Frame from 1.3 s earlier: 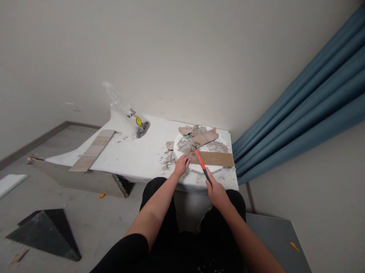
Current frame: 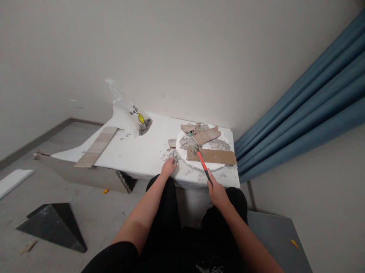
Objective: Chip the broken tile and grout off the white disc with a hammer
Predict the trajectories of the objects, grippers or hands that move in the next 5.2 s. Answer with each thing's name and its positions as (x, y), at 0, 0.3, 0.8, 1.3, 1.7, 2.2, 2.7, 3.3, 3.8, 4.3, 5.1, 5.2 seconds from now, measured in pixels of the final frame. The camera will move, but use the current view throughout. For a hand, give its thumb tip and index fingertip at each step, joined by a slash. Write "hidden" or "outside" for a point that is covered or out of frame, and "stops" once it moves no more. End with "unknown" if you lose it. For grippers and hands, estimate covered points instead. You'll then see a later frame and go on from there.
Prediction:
red and black handled hammer: (204, 165) (205, 165) (218, 169) (217, 169) (217, 169) (216, 168) (204, 163) (206, 164) (204, 165) (204, 166) (211, 165) (216, 163)
left hand: (176, 164)/(176, 163) (178, 165)/(177, 163) (176, 161)/(176, 161) (184, 151)/(184, 151) (192, 155)/(191, 156) (193, 157)/(192, 156) (193, 158)/(192, 153) (193, 158)/(191, 154) (192, 159)/(191, 154) (186, 160)/(183, 153) (175, 166)/(174, 164) (174, 165)/(175, 165)
right hand: (208, 183)/(208, 170) (211, 183)/(210, 171) (222, 185)/(222, 174) (221, 186)/(222, 174) (221, 186)/(222, 175) (221, 185)/(221, 173) (211, 181)/(209, 167) (212, 181)/(211, 167) (211, 182)/(210, 169) (210, 183)/(209, 170) (215, 182)/(215, 170) (221, 182)/(221, 170)

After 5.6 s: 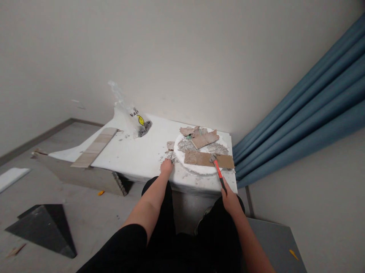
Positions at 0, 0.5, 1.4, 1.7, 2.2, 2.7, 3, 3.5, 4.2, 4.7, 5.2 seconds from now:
red and black handled hammer: (219, 172) (218, 172) (219, 173) (219, 173) (219, 174) (219, 173) (219, 174) (204, 168) (205, 167) stops
left hand: (173, 164)/(171, 164) (171, 165)/(171, 166) (175, 166)/(174, 168) (174, 163)/(174, 163) (192, 157)/(191, 160) (192, 159)/(189, 162) stops
right hand: (222, 189)/(223, 177) (222, 190)/(223, 179) (221, 191)/(223, 180) (221, 191)/(223, 179) (221, 191)/(223, 179) (220, 191)/(223, 179) (221, 191)/(223, 179) (209, 185)/(208, 171) stops

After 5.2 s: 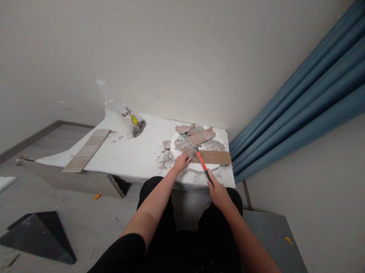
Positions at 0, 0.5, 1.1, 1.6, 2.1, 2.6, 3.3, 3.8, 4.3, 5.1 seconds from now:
red and black handled hammer: (204, 165) (201, 166) (204, 164) (202, 166) (201, 165) (198, 169) (210, 169) stops
left hand: (191, 158)/(188, 161) (190, 158)/(188, 161) (191, 158)/(188, 161) (190, 158)/(188, 161) (187, 159)/(187, 157) (172, 165)/(172, 164) (171, 166)/(171, 167) (185, 154)/(185, 154) (190, 156)/(189, 157) (190, 157)/(190, 156)
right hand: (208, 182)/(208, 169) (207, 183)/(207, 169) (208, 181)/(208, 168) (207, 182)/(206, 169) (206, 183)/(206, 170) (204, 185)/(204, 173) (216, 186)/(216, 174) stops

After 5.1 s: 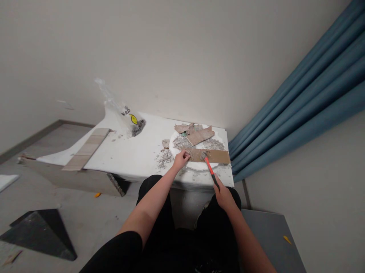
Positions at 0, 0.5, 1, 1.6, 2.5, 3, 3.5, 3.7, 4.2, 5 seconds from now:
red and black handled hammer: (210, 168) (202, 163) (201, 164) (203, 163) (201, 163) (203, 162) (201, 166) (200, 163) (199, 167) (212, 168)
left hand: (189, 157)/(189, 156) (190, 158)/(189, 152) (190, 158)/(188, 154) (190, 159)/(188, 155) (190, 159)/(189, 152) (190, 159)/(189, 153) (189, 160)/(188, 151) (186, 160)/(186, 153) (170, 164)/(170, 161) (169, 165)/(170, 166)
right hand: (215, 186)/(215, 174) (206, 180)/(205, 167) (206, 181)/(206, 168) (207, 182)/(207, 169) (206, 182)/(206, 168) (207, 181)/(207, 167) (207, 183)/(206, 170) (206, 181)/(206, 168) (204, 183)/(204, 171) (216, 184)/(216, 173)

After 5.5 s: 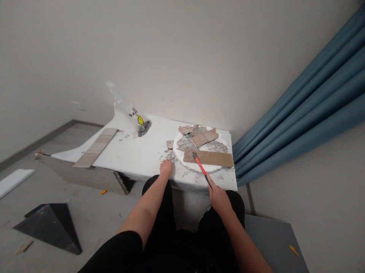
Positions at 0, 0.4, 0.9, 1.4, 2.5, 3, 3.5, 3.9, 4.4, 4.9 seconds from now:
red and black handled hammer: (202, 168) (199, 168) (216, 169) (216, 170) (206, 164) (205, 165) (204, 166) (206, 163) (205, 165) (203, 166)
left hand: (169, 165)/(171, 165) (171, 165)/(171, 163) (187, 157)/(188, 157) (193, 157)/(191, 160) (194, 158)/(193, 161) stops
right hand: (209, 187)/(208, 174) (207, 185)/(205, 173) (222, 185)/(221, 173) (222, 187)/(221, 175) (212, 183)/(212, 170) stops

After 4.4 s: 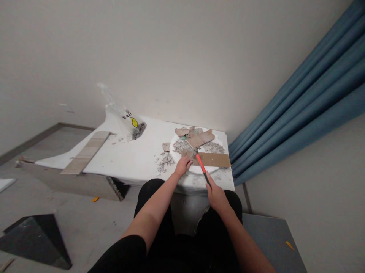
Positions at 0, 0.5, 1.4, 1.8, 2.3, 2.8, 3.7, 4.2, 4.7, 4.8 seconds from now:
red and black handled hammer: (202, 167) (201, 167) (202, 168) (202, 167) (204, 168) (201, 170) (221, 172) stops
left hand: (192, 161)/(191, 164) (192, 161)/(190, 164) (192, 161)/(190, 164) (191, 161)/(190, 164) (184, 161)/(186, 157) (170, 168)/(170, 166) (166, 166)/(166, 166) stops
right hand: (207, 185)/(207, 172) (208, 186)/(207, 173) (207, 186)/(207, 173) (207, 186)/(207, 173) (208, 187)/(208, 173) (208, 188)/(207, 175) (224, 188)/(225, 176) stops

